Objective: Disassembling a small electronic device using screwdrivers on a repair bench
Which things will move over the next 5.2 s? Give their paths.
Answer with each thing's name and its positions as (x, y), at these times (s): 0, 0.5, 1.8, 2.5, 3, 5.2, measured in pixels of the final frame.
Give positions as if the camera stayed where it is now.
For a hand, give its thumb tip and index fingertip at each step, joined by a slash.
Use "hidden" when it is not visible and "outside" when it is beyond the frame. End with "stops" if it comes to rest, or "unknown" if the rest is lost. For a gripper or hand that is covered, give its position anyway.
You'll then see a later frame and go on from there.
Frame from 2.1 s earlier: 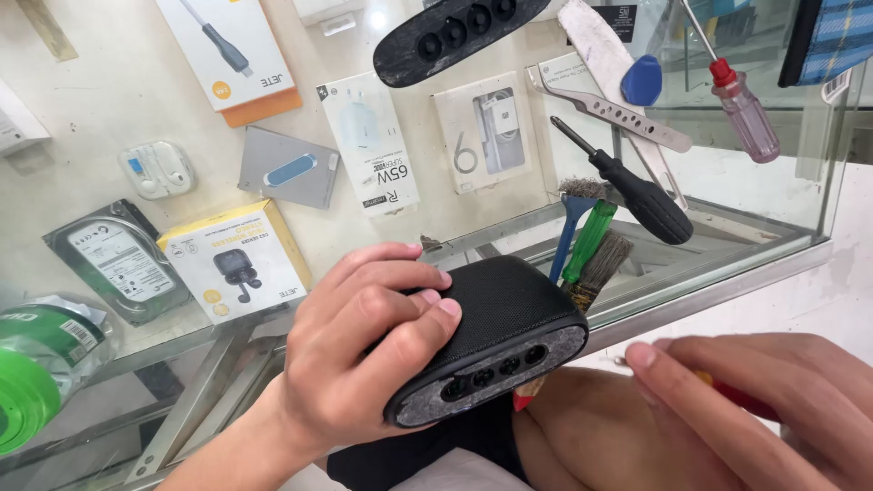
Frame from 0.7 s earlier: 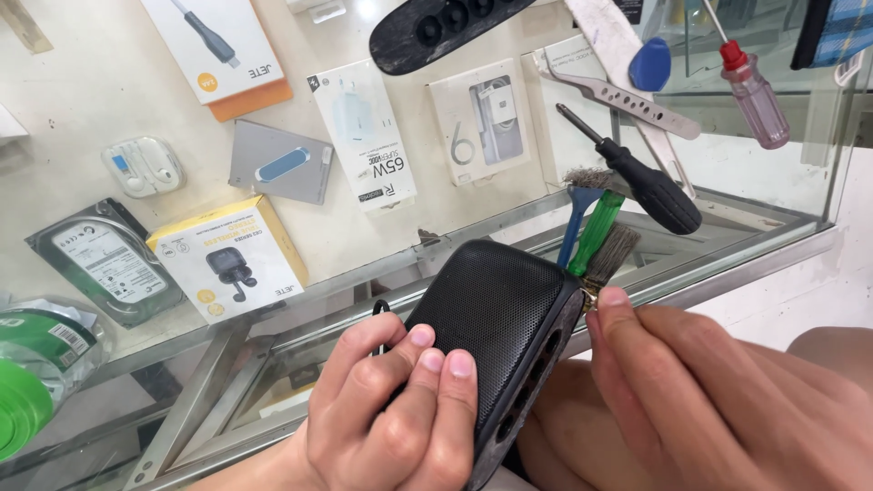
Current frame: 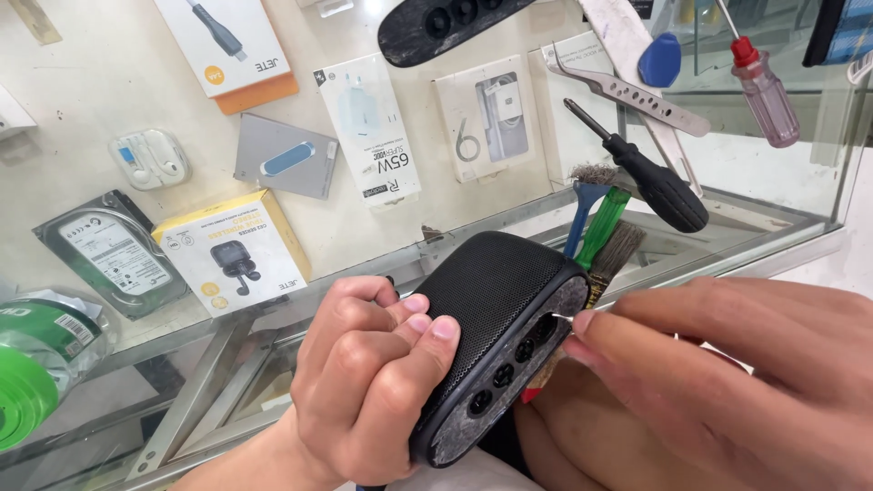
black portable speaker: (491, 348) (492, 348) (478, 303) (489, 280) (490, 305) (487, 320)
red and yellow precision screwdriver: (675, 341) (669, 337) (680, 287) (633, 244) (711, 278) hidden
left hand: (447, 333)/(440, 332) (446, 336)/(444, 332) (447, 330)/(414, 302) (446, 344)/(379, 303) (465, 327)/(458, 260) (486, 358)/(444, 294)
right hand: (603, 299)/(607, 318) (626, 347)/(571, 320) (595, 282)/(581, 268) (596, 242)/(573, 220) (641, 304)/(618, 267) unknown

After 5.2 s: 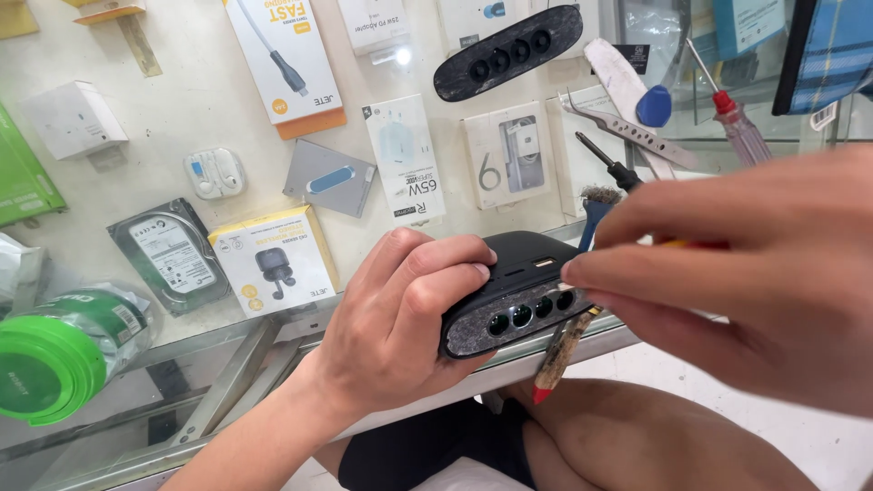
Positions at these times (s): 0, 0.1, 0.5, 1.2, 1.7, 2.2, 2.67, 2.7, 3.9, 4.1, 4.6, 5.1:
black portable speaker: (507, 293) (505, 294) (516, 291) (518, 309) (520, 311) (512, 309) (514, 307) (514, 307) (510, 310) (512, 312) (519, 319) (510, 312)
red and yellow precision screwdriver: hidden (690, 262) (701, 294) (666, 311) (659, 303) (658, 297) (658, 299) (659, 298) (643, 255) (662, 226) (670, 248) (678, 270)
left hand: (505, 326)/(475, 273) (503, 332)/(473, 271) (505, 334)/(469, 269) (519, 347)/(477, 308) (512, 350)/(484, 316) (508, 342)/(479, 310) (513, 354)/(481, 311) (512, 355)/(482, 310) (499, 344)/(463, 321) (499, 345)/(465, 328) (486, 330)/(472, 332) (499, 353)/(469, 317)

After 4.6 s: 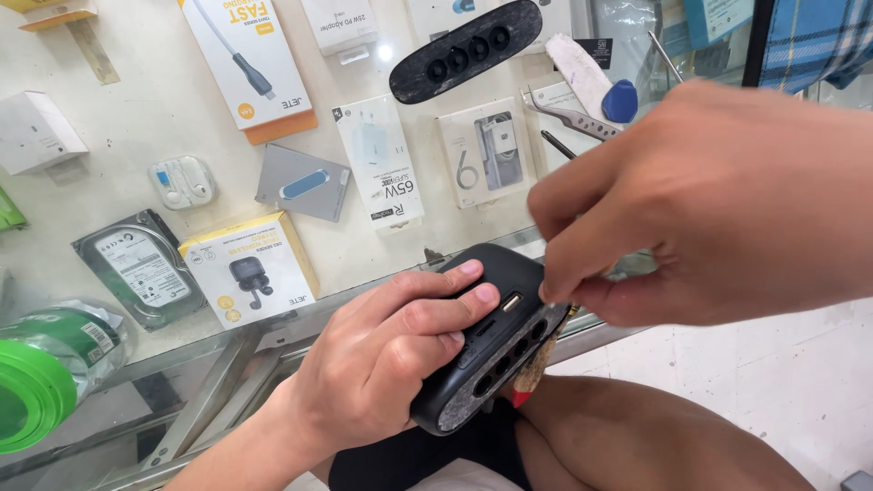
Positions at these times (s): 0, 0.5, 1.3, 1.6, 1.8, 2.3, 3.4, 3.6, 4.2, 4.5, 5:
black portable speaker: (484, 334) (475, 327) (477, 329) (472, 327) (473, 326) (472, 327) (468, 313) (467, 309) (468, 310) (467, 311) (470, 318)
red and yellow precision screwdriver: (632, 257) (641, 280) (678, 298) (640, 304) (639, 315) (654, 304) (619, 316) (624, 319) (638, 248) (588, 273) (565, 294)
left hand: (451, 346)/(437, 349) (466, 369)/(433, 334) (473, 370)/(430, 328) (475, 367)/(428, 325) (477, 364)/(426, 322) (477, 359)/(425, 321) (481, 363)/(413, 302) (482, 362)/(409, 300) (484, 362)/(412, 296) (486, 363)/(413, 295) (488, 365)/(418, 305)
right hand: (585, 277)/(599, 300) (594, 306)/(562, 295) (620, 318)/(571, 309) (592, 316)/(547, 300) (586, 297)/(542, 310) (577, 325)/(556, 291) (539, 379)/(534, 281) (539, 356)/(541, 279) (560, 246)/(543, 223) (531, 246)/(512, 253) (519, 260)/(532, 256)

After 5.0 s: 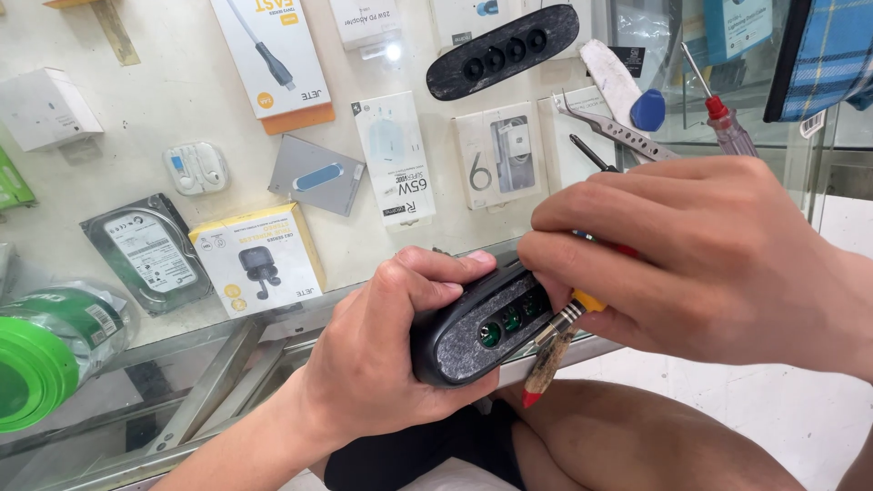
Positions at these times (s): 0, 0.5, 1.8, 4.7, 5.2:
black portable speaker: (488, 316) (488, 316) (513, 324) (471, 343) (490, 323)
red and yellow precision screwdriver: (589, 296) (617, 267) (679, 329) hidden hidden
left hand: (504, 364)/(439, 301) (504, 364)/(438, 299) (497, 345)/(482, 319) (511, 366)/(496, 286) (504, 372)/(489, 282)
right hand: (545, 261)/(557, 258) (559, 254)/(560, 252) (608, 361)/(597, 311) unknown

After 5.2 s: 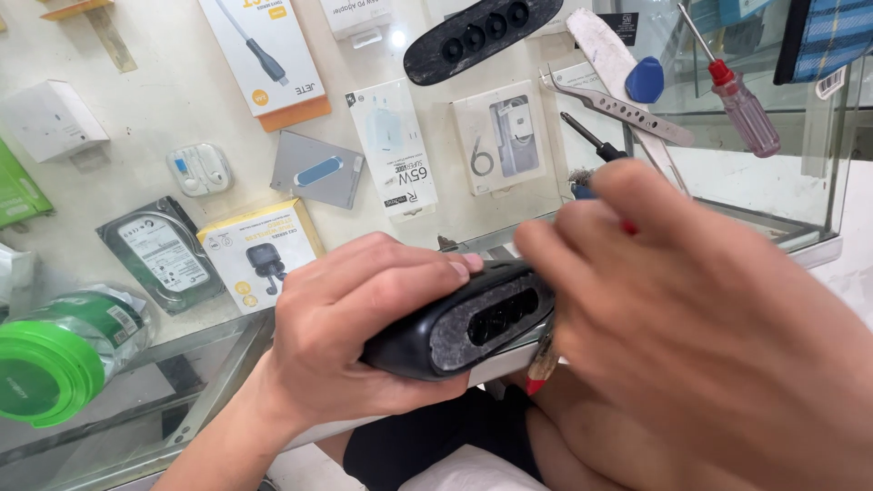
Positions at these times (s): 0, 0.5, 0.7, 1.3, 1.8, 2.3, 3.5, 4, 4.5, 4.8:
black portable speaker: (467, 321) (462, 328) (459, 323) (456, 320) (473, 314) (483, 303) (487, 308) (461, 310) (464, 317) (460, 322)
red and yellow precision screwdriver: hidden (645, 254) (635, 231) (575, 295) (635, 154) (582, 311) (645, 330) (607, 286) (581, 255) (569, 249)
left hand: (482, 371)/(466, 277) (470, 374)/(447, 288) (470, 365)/(445, 283) (473, 340)/(447, 278) (475, 350)/(455, 287) (473, 335)/(468, 298) (465, 332)/(490, 280) (454, 314)/(479, 270) (473, 316)/(490, 278) (467, 323)/(489, 283)

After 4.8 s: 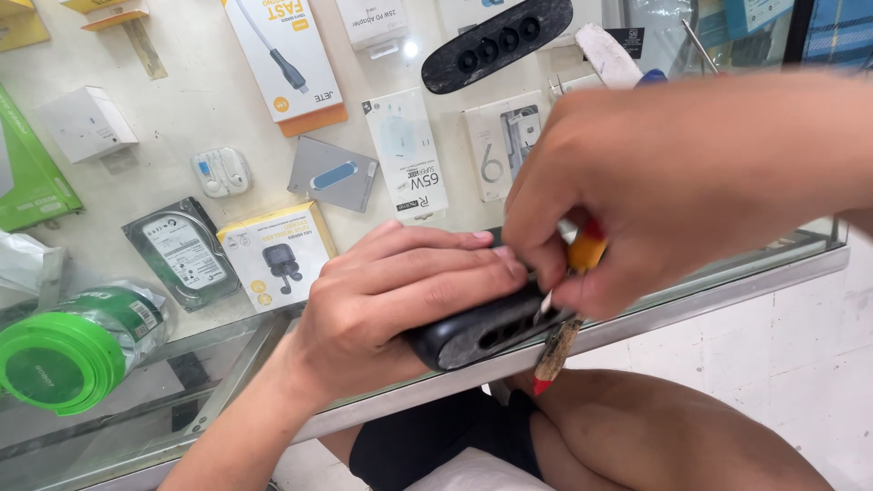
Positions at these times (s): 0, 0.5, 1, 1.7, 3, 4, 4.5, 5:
black portable speaker: (486, 311) (487, 295) (489, 299) (474, 319) (476, 328) (455, 299) (465, 300) (464, 300)
red and yellow precision screwdriver: (588, 245) (566, 283) (590, 278) (539, 293) (553, 244) (543, 237) (538, 233) hidden
left hand: (492, 312)/(513, 275) (483, 294)/(505, 265) (510, 330)/(504, 257) (499, 350)/(496, 283) (483, 348)/(492, 296) (447, 320)/(458, 267) (449, 320)/(475, 266) (443, 324)/(471, 273)
right hand: (580, 282)/(590, 292) (590, 300)/(569, 276) (558, 365)/(572, 292) (583, 305)/(601, 302) (554, 283)/(573, 299) (583, 229)/(613, 282) (520, 265)/(523, 284) (529, 255)/(593, 270)

